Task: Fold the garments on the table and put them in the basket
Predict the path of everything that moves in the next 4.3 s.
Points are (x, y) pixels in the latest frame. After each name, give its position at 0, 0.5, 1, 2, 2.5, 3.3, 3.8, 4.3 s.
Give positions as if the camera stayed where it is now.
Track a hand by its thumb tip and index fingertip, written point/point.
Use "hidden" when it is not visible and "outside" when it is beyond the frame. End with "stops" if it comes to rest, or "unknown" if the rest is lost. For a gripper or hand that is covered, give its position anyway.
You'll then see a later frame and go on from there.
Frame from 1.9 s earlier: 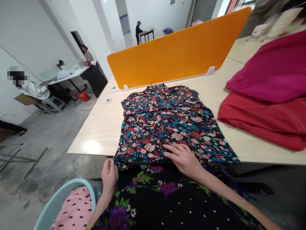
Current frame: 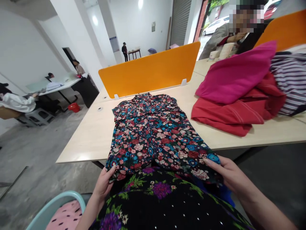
dark floral shirt: (153, 134) (153, 136) (148, 109) (145, 109) (144, 111) (146, 135) stops
left hand: (117, 166)/(117, 158) (110, 166)/(111, 162) (109, 104)/(111, 105) (114, 120)/(113, 122) (115, 124)/(115, 124) (122, 121)/(125, 121) (115, 121)/(115, 119) (118, 128)/(118, 123)
right hand: (203, 160)/(199, 161) (211, 151)/(204, 154) (178, 84)/(174, 89) (177, 112)/(177, 114) (175, 113)/(177, 114) (155, 115)/(150, 114) (148, 112)/(146, 111) (148, 120)/(144, 117)

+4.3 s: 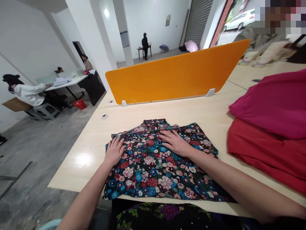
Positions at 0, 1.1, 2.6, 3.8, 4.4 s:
dark floral shirt: (160, 166) (155, 164) (163, 160) (166, 159) (150, 162)
left hand: (123, 147)/(124, 139) (114, 143)/(111, 142) (129, 147)/(126, 137) (155, 158)/(152, 144) (157, 183)/(155, 164)
right hand: (164, 143)/(158, 137) (155, 129)/(155, 130) (191, 124)/(193, 124) (209, 147)/(208, 145) (167, 143)/(164, 134)

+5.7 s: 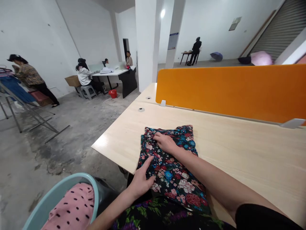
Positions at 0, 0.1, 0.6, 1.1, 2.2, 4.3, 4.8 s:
dark floral shirt: (171, 169) (168, 167) (166, 161) (174, 166) (115, 217) hidden hidden
left hand: (152, 178)/(153, 157) (151, 177)/(157, 160) (142, 164)/(141, 151) (140, 158)/(142, 154) (110, 219)/(112, 193) (156, 149)/(156, 148) (191, 147)/(187, 147)
right hand: (158, 141)/(152, 140) (160, 139)/(156, 140) (156, 134)/(152, 130) (161, 151)/(159, 143) (142, 176)/(146, 170) (236, 201)/(229, 196) outside

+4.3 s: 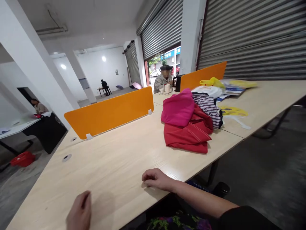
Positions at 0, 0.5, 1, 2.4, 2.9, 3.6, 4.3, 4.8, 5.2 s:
magenta buttoned shirt: (178, 109) (177, 108) (129, 145) (122, 181) (123, 177) (146, 172) (139, 174) (142, 168) (134, 169)
left hand: (89, 195)/(90, 195) (117, 165)/(117, 166) (108, 164)/(109, 164) (104, 185)/(108, 182) (127, 205)/(134, 193) (93, 199)/(93, 191) (100, 195)/(106, 191) (117, 184)/(112, 189) (94, 167)/(94, 168)
right hand: (146, 180)/(144, 180) (183, 110)/(183, 112) (140, 153)/(137, 151) (136, 190)/(132, 188) (121, 180)/(127, 173) (168, 150)/(169, 150) (127, 143)/(128, 143) (148, 146)/(149, 139) (148, 152)/(146, 145)

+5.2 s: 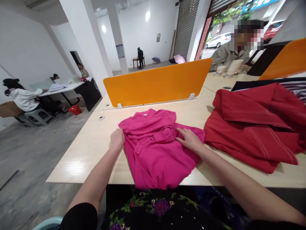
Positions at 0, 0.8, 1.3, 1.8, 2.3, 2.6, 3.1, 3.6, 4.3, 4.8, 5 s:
magenta buttoned shirt: (158, 147) (148, 146) (154, 160) (152, 159) (147, 155) (147, 155) (144, 156) (151, 153) (150, 153) (151, 153) (150, 150)
left hand: (121, 132)/(121, 132) (134, 151)/(138, 153) (147, 163)/(144, 152) (130, 165)/(131, 170) (137, 134)/(138, 131) (103, 123)/(107, 121) (94, 142)/(92, 141) (99, 136)/(96, 132) (123, 125)/(122, 122) (121, 123)/(122, 122) (122, 120)/(123, 119)
right hand: (176, 137)/(175, 129) (164, 138)/(160, 140) (161, 150)/(158, 142) (164, 146)/(162, 149) (155, 135)/(154, 128) (161, 133)/(157, 127) (150, 125)/(143, 124) (203, 117)/(202, 113) (166, 118)/(166, 114) (163, 117)/(164, 117) (163, 114)/(164, 114)

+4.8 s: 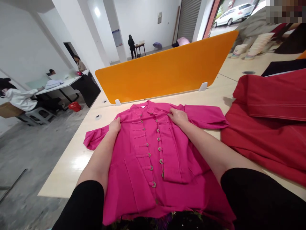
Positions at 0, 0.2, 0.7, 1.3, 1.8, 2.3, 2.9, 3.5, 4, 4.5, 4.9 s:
magenta buttoned shirt: (155, 157) (154, 153) (154, 149) (155, 154) (154, 156) (154, 155) (153, 158) (154, 160) (155, 155) (155, 151) (154, 151)
left hand: (119, 122)/(120, 121) (120, 119)/(121, 117) (128, 125)/(125, 116) (138, 185)/(143, 173) (136, 186)/(136, 178) (125, 163)/(122, 154) (132, 176)/(132, 179) (119, 176)/(120, 180) (155, 172)/(155, 170) (170, 175)/(163, 173) (172, 173)/(170, 176)
right hand: (168, 114)/(170, 112) (167, 110)/(169, 109) (167, 109)/(169, 108) (168, 171)/(163, 165) (183, 159)/(178, 159) (173, 169)/(167, 169) (173, 185)/(168, 178) (174, 159)/(168, 155) (175, 173)/(175, 176) (177, 180)/(172, 182) (178, 180)/(175, 163)

